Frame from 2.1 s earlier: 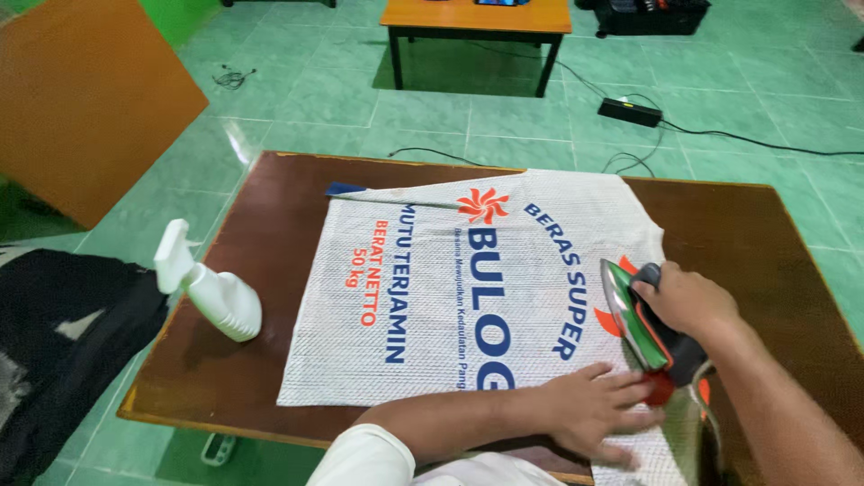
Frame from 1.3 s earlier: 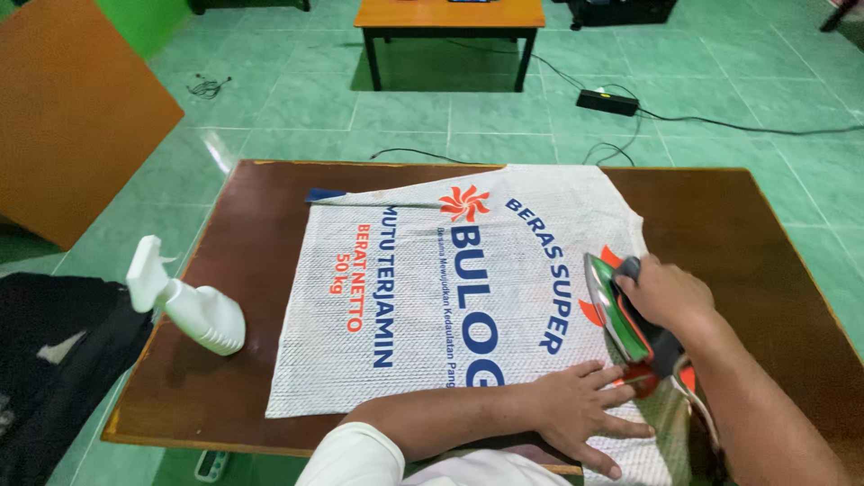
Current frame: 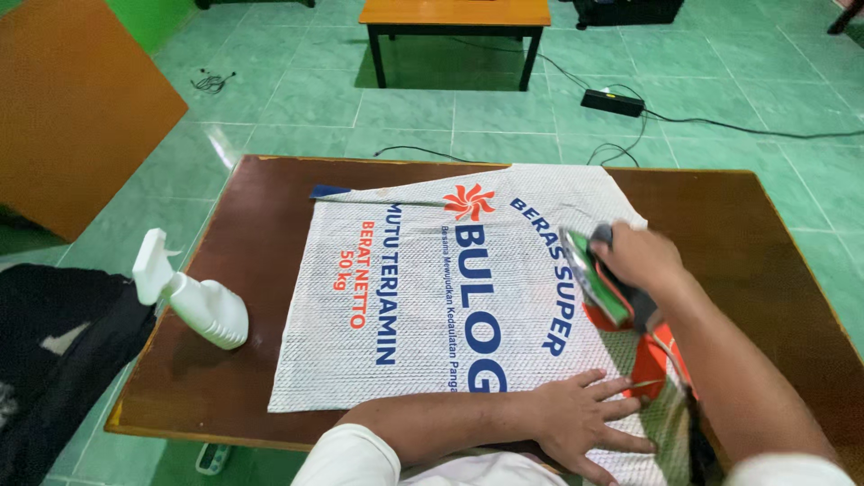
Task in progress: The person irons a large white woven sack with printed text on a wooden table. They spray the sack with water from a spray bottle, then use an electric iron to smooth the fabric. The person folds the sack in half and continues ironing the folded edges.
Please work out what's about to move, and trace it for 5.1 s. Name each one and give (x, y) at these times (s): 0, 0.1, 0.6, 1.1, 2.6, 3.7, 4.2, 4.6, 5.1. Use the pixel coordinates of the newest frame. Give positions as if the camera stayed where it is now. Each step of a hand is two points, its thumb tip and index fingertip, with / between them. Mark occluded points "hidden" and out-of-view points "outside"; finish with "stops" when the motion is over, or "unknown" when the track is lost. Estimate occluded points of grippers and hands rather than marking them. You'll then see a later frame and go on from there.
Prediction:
green and black electric iron: (603, 279) (610, 306) (582, 246) (600, 302) (580, 269) (568, 308) (495, 259) (532, 318) (471, 341)
left hand: outside/(654, 450) (608, 484)/(653, 452) (596, 484)/(583, 439) outside/(656, 461) (445, 308)/(434, 261) (384, 275)/(366, 242) (383, 274)/(366, 243) (367, 276)/(350, 245) (366, 282)/(341, 245)
right hand: (593, 243)/(615, 238) (594, 275)/(617, 263) (569, 214)/(593, 208) (586, 271)/(611, 261) (566, 240)/(586, 231) (550, 284)/(566, 270) (480, 240)/(493, 226) (521, 307)/(532, 290) (459, 342)/(465, 323)

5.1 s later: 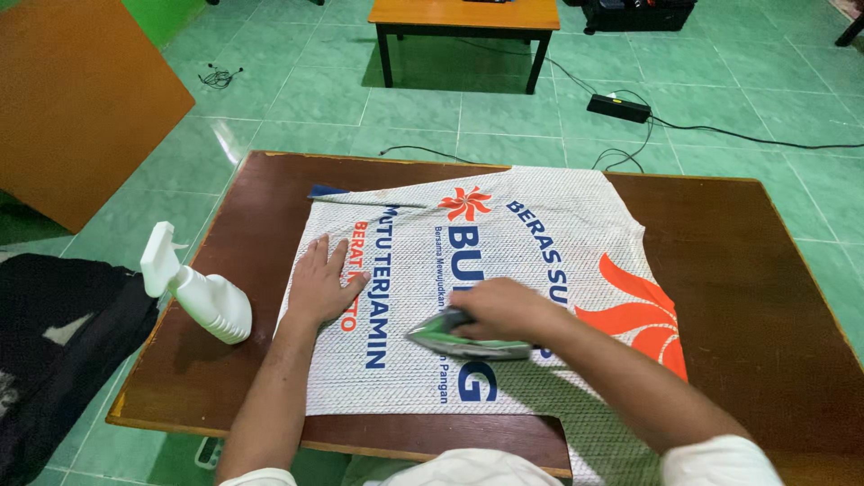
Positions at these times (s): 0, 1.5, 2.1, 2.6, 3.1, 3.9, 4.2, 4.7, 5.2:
green and black electric iron: (468, 336) (334, 387) (438, 356) (354, 292) (498, 276) (589, 323) (565, 284) (557, 268) (598, 299)
left hand: (367, 276)/(343, 240) (290, 224)/(298, 218) (280, 243)/(268, 220) (296, 251)/(273, 223) (339, 262)/(327, 239) (395, 265)/(377, 240) (462, 270)/(447, 234) (453, 255)/(440, 222) (454, 256)/(440, 222)
right hand: (457, 336)/(463, 319) (310, 386)/(317, 368) (421, 349)/(431, 333) (327, 276)/(338, 266) (477, 254)/(492, 243) (578, 295)/(602, 287) (553, 260)/(574, 253) (543, 243)/(559, 236) (586, 269)/(606, 264)

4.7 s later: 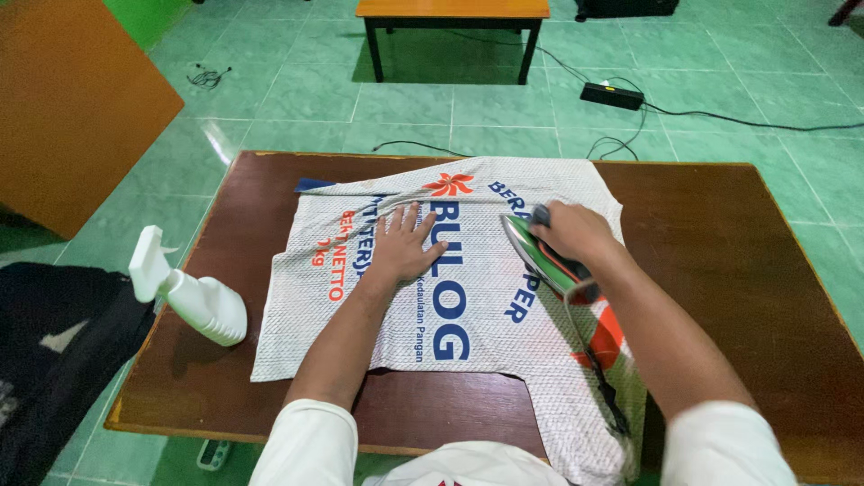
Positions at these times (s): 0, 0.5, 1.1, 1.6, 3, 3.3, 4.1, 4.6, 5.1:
green and black electric iron: (548, 255) (589, 285) (590, 277) (584, 277) (590, 432) (597, 437) (736, 333) (749, 335) (749, 335)
left hand: (445, 246)/(432, 213) (445, 247)/(431, 213) (443, 247)/(428, 213) (443, 240)/(431, 208) (556, 308)/(560, 275) (556, 307)/(560, 273) (547, 306)/(550, 276) (313, 375)/(309, 346) (297, 325)/(297, 315)
right hand: (533, 231)/(550, 224) (576, 256)/(596, 250) (585, 251)/(604, 248) (573, 258)/(583, 244) (596, 436)/(595, 419) (608, 448)/(608, 429) (729, 301)/(766, 293) (629, 442)/(621, 393) (665, 329)/(662, 310)

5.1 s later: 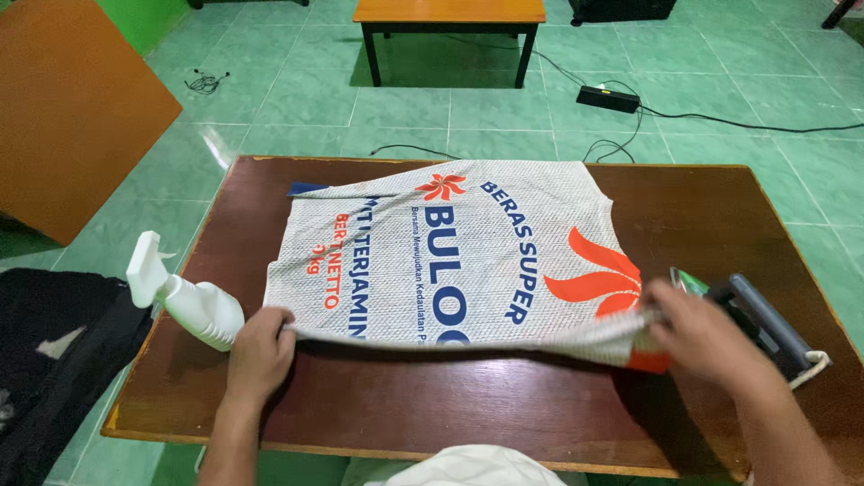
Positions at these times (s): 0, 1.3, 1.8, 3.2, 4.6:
green and black electric iron: (747, 328) (747, 328) (747, 328) (747, 328) (600, 300)
left hand: (287, 326)/(287, 316) (281, 277)/(276, 263) (327, 253)/(320, 236) (311, 263)/(308, 246) (404, 310)/(393, 267)
right hand: (655, 326)/(651, 307) (573, 259)/(571, 250) (543, 252)/(552, 228) (545, 252)/(554, 234) (610, 292)/(619, 273)

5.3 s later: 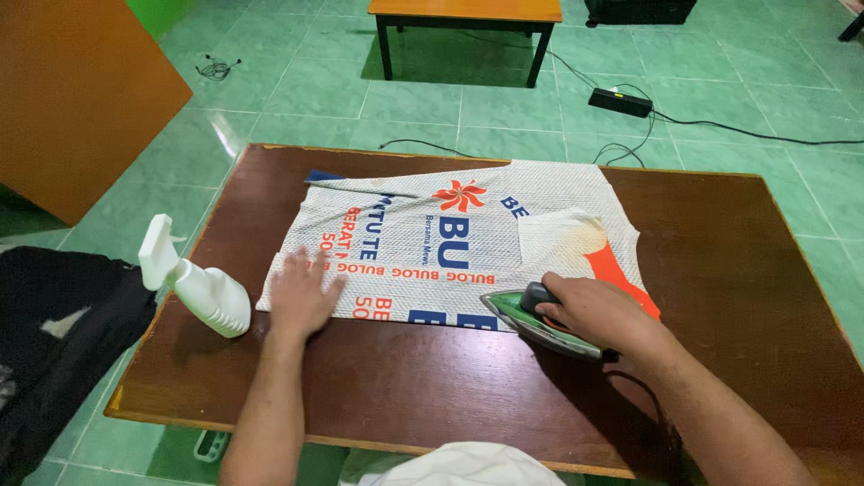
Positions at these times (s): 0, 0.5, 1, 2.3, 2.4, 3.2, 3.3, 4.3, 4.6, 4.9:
green and black electric iron: (547, 321) (476, 309) (460, 307) (582, 282) (584, 277) (609, 270) stops
left hand: (344, 280)/(321, 250) (333, 277)/(308, 251) (332, 275)/(305, 248) (527, 310)/(528, 274) (529, 309)/(529, 274) (557, 273)/(553, 240) stops
right hand: (538, 309)/(552, 295) (464, 296)/(478, 283) (446, 298)/(459, 283) (572, 250)/(593, 250) (573, 245)/(594, 245) (603, 232)/(622, 241) (623, 210)/(620, 217) (598, 212)/(601, 202) (601, 207)/(599, 195) (603, 219)/(597, 219)

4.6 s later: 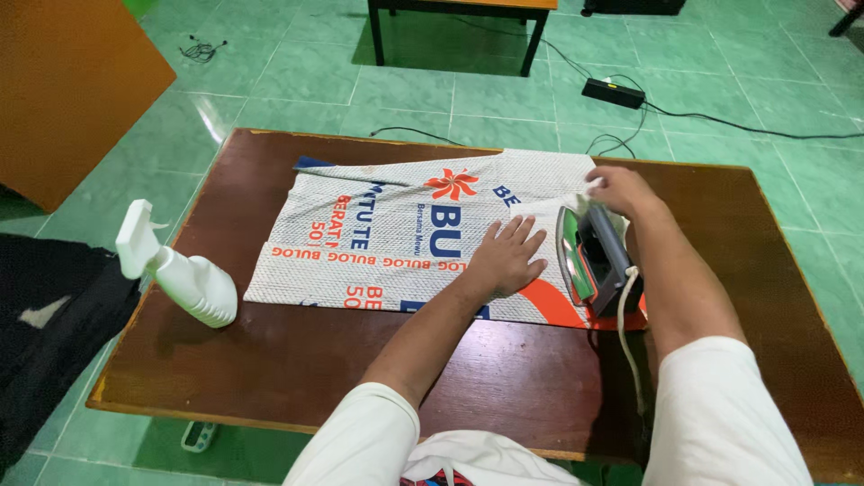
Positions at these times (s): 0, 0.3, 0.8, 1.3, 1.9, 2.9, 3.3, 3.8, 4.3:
green and black electric iron: (594, 259) (594, 259) (589, 257) (586, 250) (599, 261) (551, 272) (544, 255) (558, 290) (467, 293)
left hand: (544, 263)/(541, 230) (545, 264)/(543, 232) (541, 314)/(548, 275) (541, 316)/(548, 274) (525, 311)/(528, 268) (513, 316)/(511, 269) (513, 315)/(509, 266) (371, 271)/(359, 239) (318, 273)/(293, 239)
right hand: (591, 194)/(589, 181) (592, 206)/(586, 205) (599, 240)/(603, 220) (592, 226)/(601, 201) (607, 232)/(613, 200) (549, 246)/(555, 213) (545, 230)/(549, 200) (573, 284)/(555, 259) (462, 283)/(460, 267)

